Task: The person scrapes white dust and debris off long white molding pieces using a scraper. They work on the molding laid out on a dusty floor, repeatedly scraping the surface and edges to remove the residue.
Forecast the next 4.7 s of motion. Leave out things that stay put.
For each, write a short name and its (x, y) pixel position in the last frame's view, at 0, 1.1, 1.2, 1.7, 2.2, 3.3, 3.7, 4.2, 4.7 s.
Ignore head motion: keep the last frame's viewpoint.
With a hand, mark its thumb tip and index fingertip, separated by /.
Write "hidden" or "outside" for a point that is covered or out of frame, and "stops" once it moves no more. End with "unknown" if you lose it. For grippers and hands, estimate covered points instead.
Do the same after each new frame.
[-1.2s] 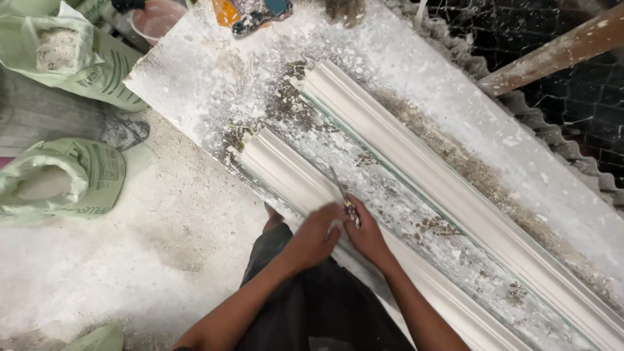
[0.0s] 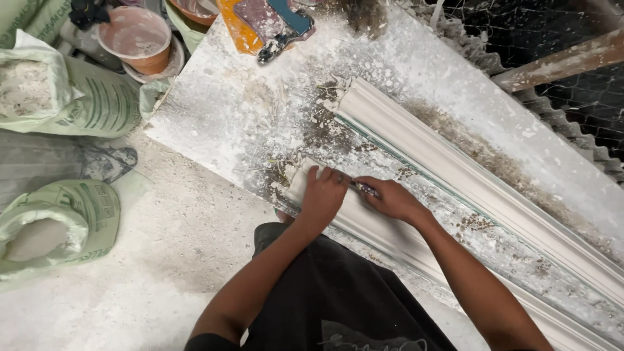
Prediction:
wide dark-bladed scraper with purple handle: (355, 184) (313, 123) (314, 124) (327, 110) (279, 146) (263, 108) (255, 93) (224, 94) (178, 92)
left hand: (337, 182)/(344, 178) (305, 150)/(309, 129) (305, 146)/(313, 129) (317, 133)/(323, 122) (282, 172)/(280, 151) (267, 134)/(266, 116) (261, 119)/(259, 104) (234, 117)/(229, 100) (187, 105)/(183, 109)
right hand: (364, 197)/(352, 182) (352, 189)/(356, 171) (356, 187)/(360, 170) (356, 190)/(355, 178) (356, 189)/(355, 178) (353, 194)/(351, 183) (354, 195)/(352, 185) (352, 195)/(350, 186) (341, 200)/(336, 189)

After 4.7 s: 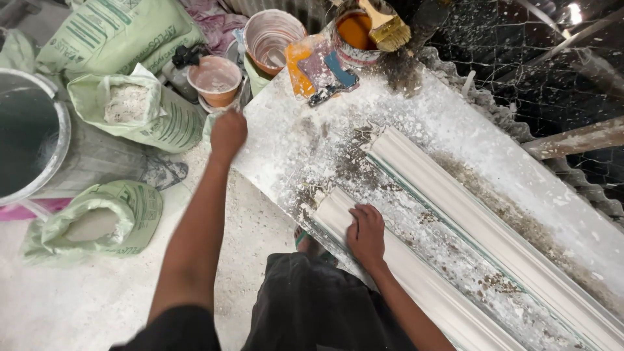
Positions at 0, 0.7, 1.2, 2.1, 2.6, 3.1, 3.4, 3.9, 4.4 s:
wide dark-bladed scraper with purple handle: (237, 105) (197, 95) (291, 146) (302, 149) (306, 144) (304, 142) (301, 137) stops
narrow black plaster-spattered scraper: (326, 93) (326, 93) (326, 93) (295, 127) (297, 137) (294, 135) (291, 137) (275, 130) (298, 138)
left hand: (241, 116)/(237, 120) (196, 111)/(195, 114) (268, 165)/(272, 153) (285, 134)/(277, 130) (291, 153)/(292, 141) (285, 152)/(287, 139) (283, 156)/(280, 141) (256, 144)/(264, 129) (278, 163)/(290, 141)
right hand: (354, 224)/(351, 212) (346, 219)/(343, 208) (284, 165)/(286, 157) (303, 161)/(302, 164) (291, 165)/(297, 164) (290, 162)/(293, 161) (291, 155)/(292, 155) (283, 165)/(301, 147) (278, 170)/(295, 155)

